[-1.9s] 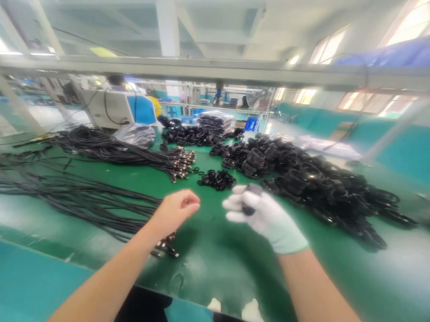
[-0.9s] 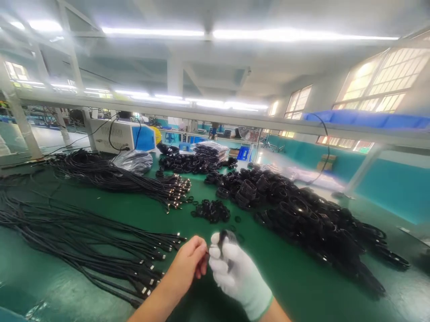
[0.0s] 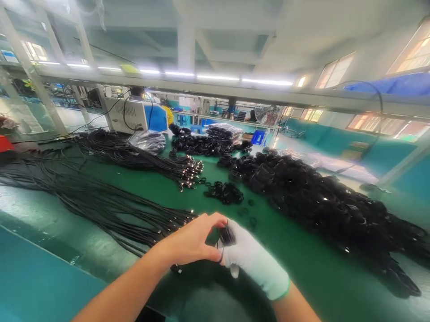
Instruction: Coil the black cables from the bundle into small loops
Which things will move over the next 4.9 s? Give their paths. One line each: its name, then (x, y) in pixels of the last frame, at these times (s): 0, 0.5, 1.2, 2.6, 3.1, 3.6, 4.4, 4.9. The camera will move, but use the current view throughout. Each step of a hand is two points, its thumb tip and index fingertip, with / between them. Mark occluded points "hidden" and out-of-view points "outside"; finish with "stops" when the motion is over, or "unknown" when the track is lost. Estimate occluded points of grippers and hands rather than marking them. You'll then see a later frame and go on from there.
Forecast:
black cable: (227, 240) (231, 230) (228, 244) (217, 239) (215, 238) (215, 239) (222, 227) (244, 169)
small black elastic band: (221, 246) (227, 239) hidden hidden hidden hidden hidden hidden
left hand: (220, 258)/(231, 227) (215, 241)/(220, 246) (221, 229)/(232, 220) (215, 236)/(213, 241) (206, 229)/(217, 226) (212, 235)/(218, 224) (201, 210)/(205, 211) (209, 226)/(212, 230)
right hand: (220, 257)/(213, 226) (222, 246)/(220, 226) (228, 248)/(214, 234) (216, 250)/(209, 234) (215, 248)/(206, 230) (222, 236)/(208, 232) (222, 236)/(220, 218) (245, 171)/(249, 165)

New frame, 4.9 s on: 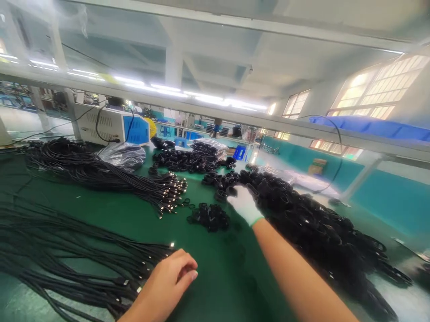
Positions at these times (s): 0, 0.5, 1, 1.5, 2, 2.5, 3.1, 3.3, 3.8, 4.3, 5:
black cable: (231, 191) (231, 181) hidden hidden hidden hidden hidden hidden hidden hidden hidden
black cable: hidden hidden hidden (95, 241) (110, 240) (144, 217) (202, 309) (214, 269) outside (218, 321) outside
right hand: (232, 194)/(236, 187) (229, 181)/(231, 178) (184, 274)/(185, 257) (148, 267)/(146, 252) (160, 268)/(161, 251) (225, 235)/(208, 233) outside (231, 296)/(207, 312) (243, 245)/(226, 243) outside outside

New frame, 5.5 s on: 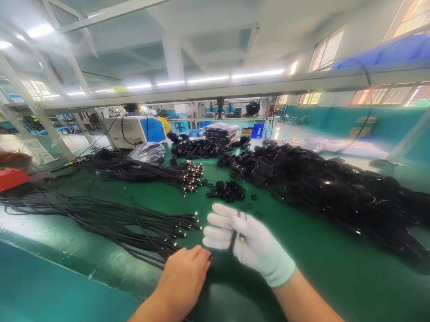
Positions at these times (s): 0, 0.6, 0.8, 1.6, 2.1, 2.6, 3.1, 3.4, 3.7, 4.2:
black cable: (234, 237) (227, 248) (234, 235) (216, 260) (222, 242) (211, 273) (208, 270) (206, 265) (207, 268) (209, 274)
left hand: (204, 260)/(207, 266) (203, 230)/(206, 239) (205, 247)/(205, 254) (199, 243)/(206, 251) (209, 258)/(206, 269) (206, 249)/(205, 252) (201, 246)/(205, 246) (203, 255)/(205, 249) (203, 265)/(203, 259) (199, 267)/(209, 262)
right hand: (232, 218)/(221, 214) (228, 237)/(209, 228) unknown

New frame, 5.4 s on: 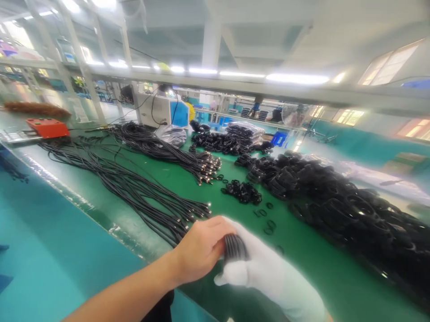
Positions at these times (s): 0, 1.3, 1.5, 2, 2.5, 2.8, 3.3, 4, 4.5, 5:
black cable: (234, 250) (228, 248) (231, 244) (228, 249) (237, 247) (252, 255) (271, 226) (252, 238) (256, 228) (235, 237)
small black elastic band: hidden hidden hidden hidden hidden hidden (248, 215) (227, 245) (233, 229) (228, 240)
left hand: (224, 239)/(238, 242) (221, 235)/(220, 231) (223, 255)/(221, 250) (217, 233)/(220, 235) (225, 232)/(227, 230) (260, 225)/(260, 224) (249, 212)/(243, 218) (227, 237)/(224, 238) (228, 251)/(236, 227) (239, 259)/(242, 231)
right hand: (220, 273)/(215, 231) (219, 251)/(213, 252) (225, 238)/(215, 234) (220, 249)/(213, 247) (229, 249)/(223, 242) (252, 269)/(232, 250) (257, 218)/(257, 213) (246, 255)/(236, 238) (241, 233)/(242, 216) (224, 251)/(235, 216)

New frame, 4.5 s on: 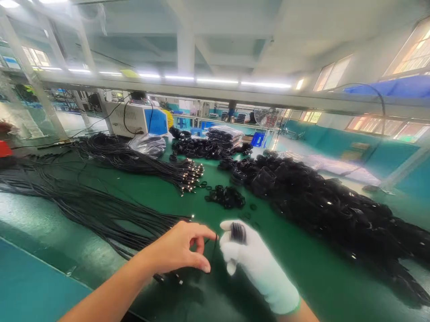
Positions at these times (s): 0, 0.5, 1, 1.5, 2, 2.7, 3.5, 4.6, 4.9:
black cable: (237, 238) (219, 251) (232, 255) (225, 246) (220, 245) (216, 242) (219, 249) (237, 169) hidden
small black elastic band: (215, 243) (211, 257) (220, 268) hidden hidden hidden hidden hidden hidden
left hand: (210, 271)/(218, 240) (223, 277)/(225, 243) (209, 260)/(209, 272) (218, 240)/(231, 231) (213, 232)/(220, 226) (217, 244)/(214, 246) (210, 231)/(216, 224) unknown
right hand: (223, 247)/(223, 227) (208, 269)/(218, 226) (220, 280)/(217, 250) (217, 269)/(209, 247) (227, 233)/(214, 237) (213, 255)/(208, 235) (225, 247)/(209, 241) (236, 167)/(239, 164) (248, 163)/(250, 157)

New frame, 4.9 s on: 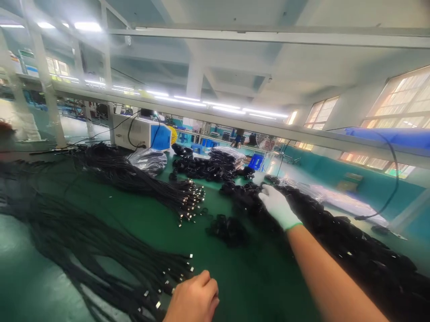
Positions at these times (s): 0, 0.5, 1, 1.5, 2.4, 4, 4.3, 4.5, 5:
black cable: hidden hidden (143, 236) (160, 217) (233, 276) outside (259, 318) outside (252, 321)
left hand: (209, 296)/(215, 297) (147, 241)/(148, 238) (146, 237)/(148, 232) (155, 222)/(159, 223) (212, 271)/(214, 273) (246, 312)/(239, 315) (207, 308)/(207, 317) outside (207, 299)/(207, 310)
right hand: (258, 193)/(260, 187) (201, 307)/(205, 277) (176, 298)/(183, 259) (226, 271)/(222, 253) (284, 296)/(269, 298) outside (281, 312)/(254, 292) (254, 310)/(233, 286) (263, 297)/(241, 275)

